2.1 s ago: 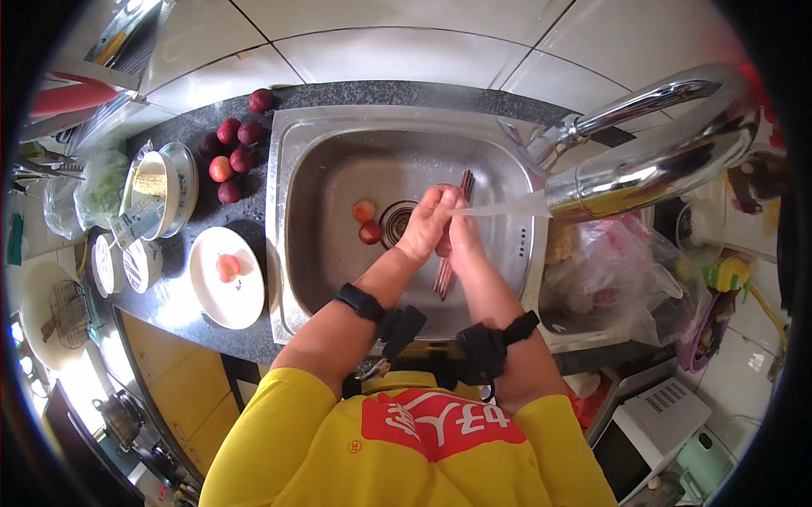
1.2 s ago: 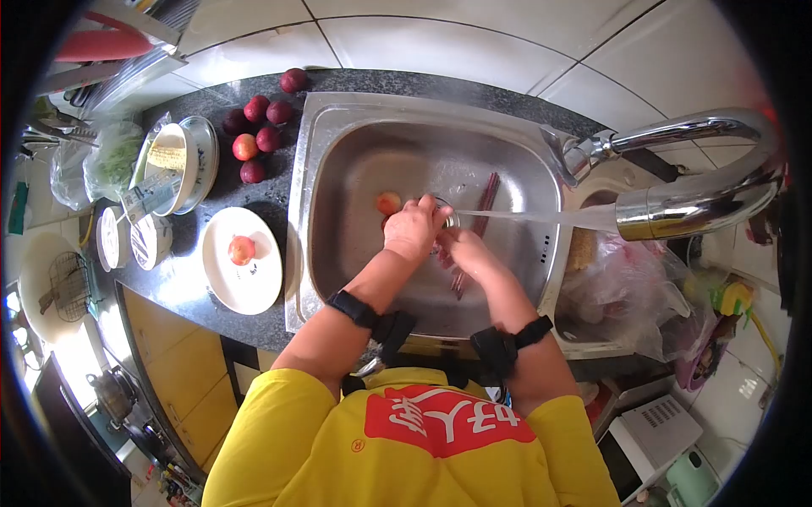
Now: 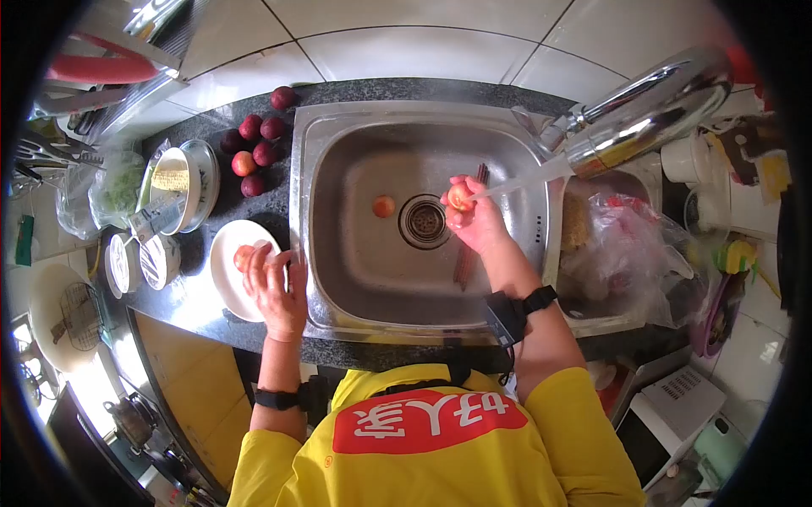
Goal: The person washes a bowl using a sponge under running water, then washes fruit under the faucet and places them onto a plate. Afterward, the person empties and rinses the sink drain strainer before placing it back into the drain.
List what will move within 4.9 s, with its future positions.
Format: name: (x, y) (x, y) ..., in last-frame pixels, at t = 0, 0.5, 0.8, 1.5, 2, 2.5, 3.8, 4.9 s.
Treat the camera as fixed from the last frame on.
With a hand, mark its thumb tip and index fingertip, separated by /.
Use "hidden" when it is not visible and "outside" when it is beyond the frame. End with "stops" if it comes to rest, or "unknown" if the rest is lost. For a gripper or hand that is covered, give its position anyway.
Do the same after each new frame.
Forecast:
red nectarine: (461, 196) (458, 195) (457, 194) (453, 192) (453, 195) (450, 199) (229, 283) (242, 286)
yellow-orange nectarine: (383, 205) (383, 205) (383, 205) (383, 205) (383, 205) (383, 205) (455, 200) (470, 187)
left hand: (290, 266)/(287, 254) (446, 171)/(464, 183) (462, 189)/(469, 187) (436, 173)/(459, 180) (432, 176)/(459, 181) (432, 177)/(458, 187) (229, 280)/(220, 271) (463, 177)/(474, 184)
right hand: (473, 178)/(458, 185) (465, 180)/(451, 182) (469, 179)/(452, 184) (447, 185)/(451, 183) (448, 193)/(456, 186) (465, 189)/(464, 194) (461, 183)/(451, 187) (479, 168)/(449, 178)

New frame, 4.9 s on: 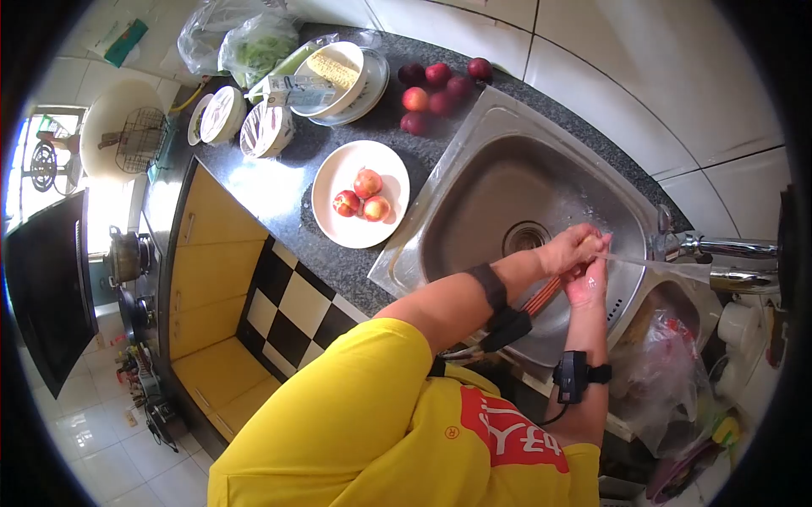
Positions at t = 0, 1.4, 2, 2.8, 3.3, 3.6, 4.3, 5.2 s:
yellow-orange nectarine: (591, 245) (571, 233) (566, 250) (456, 203) (379, 178) stops
red-orange nectarine: (415, 99) (415, 99) (415, 99) (415, 99) (415, 99) (417, 100) (576, 251) hidden
left hand: (596, 233)/(597, 244) (561, 210)/(581, 227) (574, 248)/(568, 241) (466, 224)/(469, 194) (390, 189)/(387, 162) (426, 113)/(413, 94) (578, 263)/(590, 240) (577, 226)/(585, 244)
right hand: (607, 234)/(581, 227) (573, 237)/(572, 235) (580, 237)/(560, 244) (549, 263)/(549, 260) (534, 256)/(533, 254) (544, 259)/(540, 258) (605, 245)/(579, 241) (586, 229)/(574, 231)

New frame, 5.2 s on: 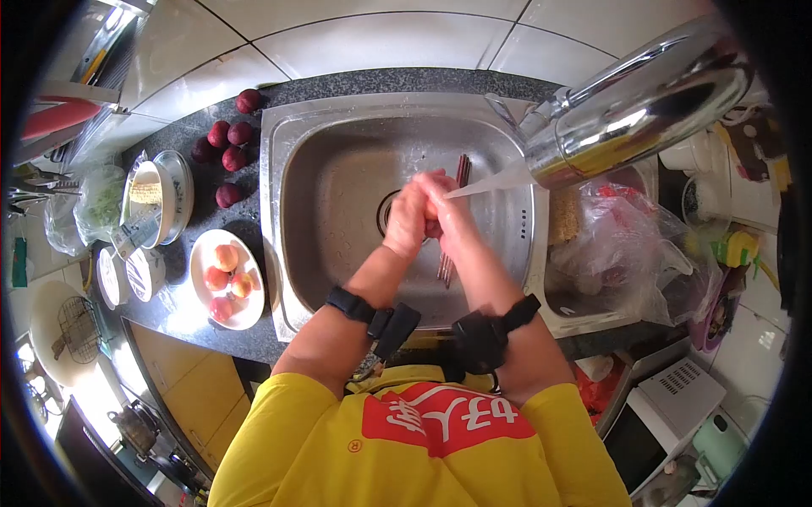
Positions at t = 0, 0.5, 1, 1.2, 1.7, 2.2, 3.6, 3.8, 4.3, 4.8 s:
red-orange nectarine: hidden hidden (429, 197) (429, 197) (430, 195) (426, 194) (187, 282) (187, 275) (201, 258) hidden
dark red plum: (235, 158) (235, 158) (235, 158) (235, 158) (235, 158) (235, 158) (235, 158) (235, 159) (247, 170) (429, 206)
dark red plum: (240, 133) (240, 133) (240, 133) (240, 133) (240, 133) (240, 133) (240, 133) (238, 133) (267, 150) (439, 183)
left hand: (417, 178)/(441, 186) (410, 177)/(443, 179) (419, 175)/(443, 174) (426, 183)/(435, 180) (420, 183)/(441, 187) (412, 181)/(441, 183) (193, 284)/(178, 271) (188, 282)/(177, 267) (208, 267)/(199, 245) (240, 198)/(236, 177)
right hand: (426, 175)/(420, 182) (420, 187)/(430, 168) (422, 187)/(432, 176) (428, 177)/(417, 187) (439, 176)/(416, 194) (424, 197)/(439, 177) (231, 184)/(206, 154) (234, 176)/(215, 150) (245, 165)/(247, 157) (452, 170)/(431, 183)

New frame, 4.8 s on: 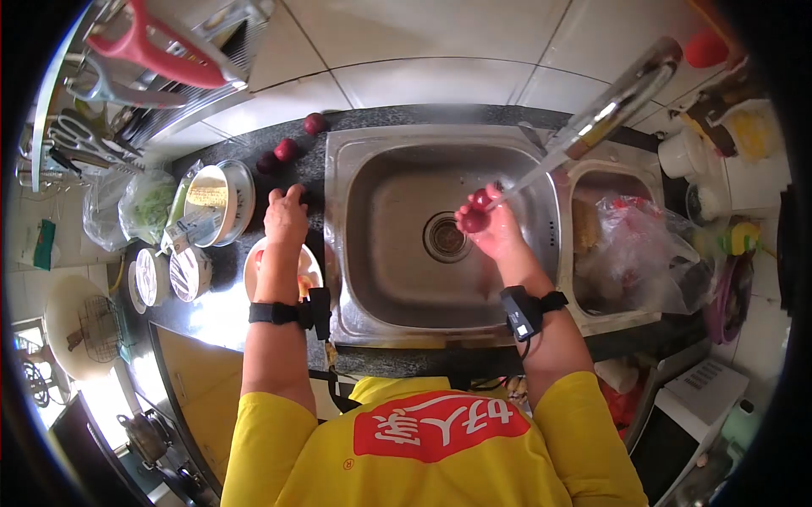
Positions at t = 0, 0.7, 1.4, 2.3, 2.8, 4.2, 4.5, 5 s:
dark red plum: (473, 219) (453, 232) (448, 236) (484, 243) (475, 242) (477, 234) (481, 236) (487, 238)
dark red plum: (481, 200) (464, 224) hidden (483, 224) (469, 208) hidden (469, 206) (478, 214)
dark red plum: (292, 196) hidden hidden (446, 259) stops
dark red plum: (315, 124) (315, 124) (315, 124) (445, 220) hidden hidden hidden hidden
left hand: (305, 207)/(301, 188) (312, 142)/(292, 123) (323, 136)/(306, 114) (454, 216)/(440, 210) (476, 208)/(472, 198) (460, 189)/(484, 202) (456, 189)/(474, 195) (488, 215)/(486, 196)
right hand: (493, 186)/(476, 198) (471, 208)/(459, 215) (445, 245)/(454, 225) (490, 208)/(485, 215) (476, 201)/(461, 207) (472, 192)/(464, 203) (476, 192)/(464, 204) (491, 187)/(471, 214)

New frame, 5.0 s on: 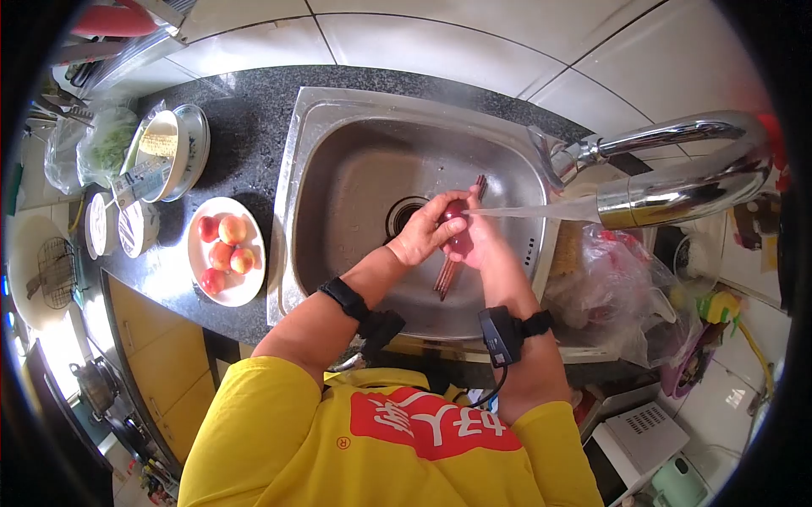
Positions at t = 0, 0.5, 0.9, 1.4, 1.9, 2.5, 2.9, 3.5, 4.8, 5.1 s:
dark red plum: (458, 241) (455, 245) (458, 221) hidden hidden (430, 235) (431, 232) (434, 238) hidden hidden
dark red plum: (454, 213) (453, 210) (413, 207) (441, 206) hidden hidden hidden (449, 211) (459, 210) (405, 212)
left hand: (466, 222)/(467, 197) (449, 200)/(461, 196) (412, 181)/(417, 182) (447, 216)/(448, 197) (437, 200)/(443, 199) (438, 192)/(453, 213) (438, 193)/(445, 208) (427, 187)/(453, 207) (441, 199)/(461, 199) (457, 195)/(462, 193)
right hand: (476, 186)/(446, 212) (473, 183)/(438, 221) (461, 195)/(456, 200) (458, 187)/(443, 208) (445, 201)/(432, 199) (433, 204)/(441, 192) (434, 190)/(440, 196) (431, 209)/(438, 203) (468, 190)/(460, 198) (482, 200)/(471, 178)

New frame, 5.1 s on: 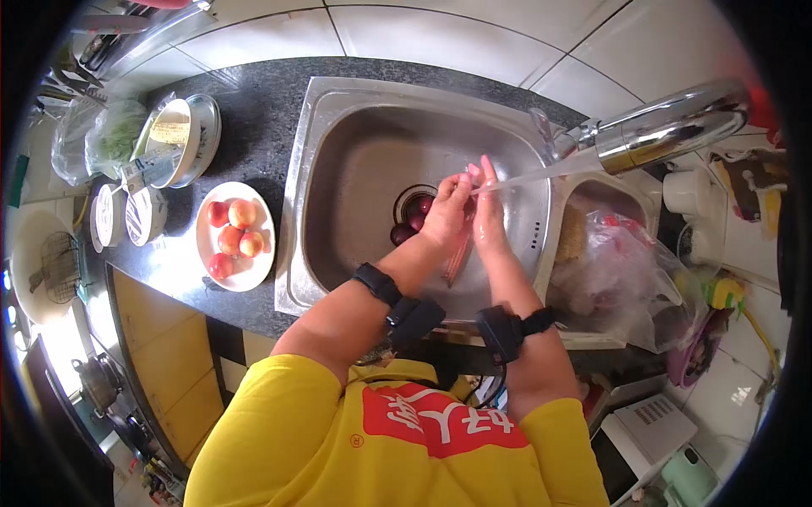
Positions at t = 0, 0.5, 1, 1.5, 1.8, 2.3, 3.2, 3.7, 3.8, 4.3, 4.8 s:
dark red plum: (414, 193) (309, 197) (209, 208) (215, 222) stops
dark red plum: (425, 204) (425, 204) (425, 204) (425, 204) (426, 206) (466, 193) (467, 187) (468, 184) (468, 185) stops
left hand: (464, 179)/(468, 177) (421, 230)/(429, 205) (225, 214)/(203, 191) (215, 231)/(207, 218) (219, 217)/(211, 198) (460, 187)/(468, 182) (474, 192)/(471, 171) (470, 183)/(471, 173) (470, 183)/(472, 179) (470, 194)/(470, 173) (470, 197)/(469, 183)
right hand: (488, 181)/(477, 162) (463, 207)/(464, 203) (422, 228)/(428, 208) (412, 257)/(403, 224) (426, 231)/(422, 221) (481, 177)/(455, 180) (478, 175)/(458, 175) (485, 168)/(461, 174) (470, 176)/(452, 184) (478, 175)/(467, 194) (475, 175)/(457, 190)

